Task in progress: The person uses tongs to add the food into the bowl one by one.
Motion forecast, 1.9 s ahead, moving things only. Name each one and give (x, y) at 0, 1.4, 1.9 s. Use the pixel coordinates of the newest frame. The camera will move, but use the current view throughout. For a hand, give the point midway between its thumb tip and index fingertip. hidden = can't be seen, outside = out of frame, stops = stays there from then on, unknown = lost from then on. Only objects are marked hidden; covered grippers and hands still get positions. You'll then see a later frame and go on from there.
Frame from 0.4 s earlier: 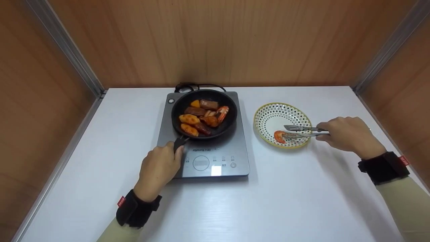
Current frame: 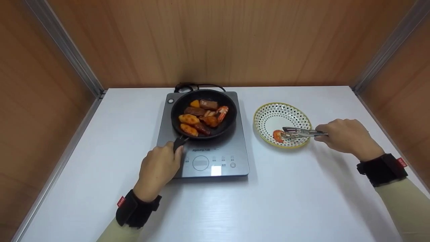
metal tongs: (305, 133) (283, 115) (249, 108)
orange and white shrimp: (279, 136) (254, 118) (223, 119)
right hand: (315, 139) (296, 120) (264, 110)

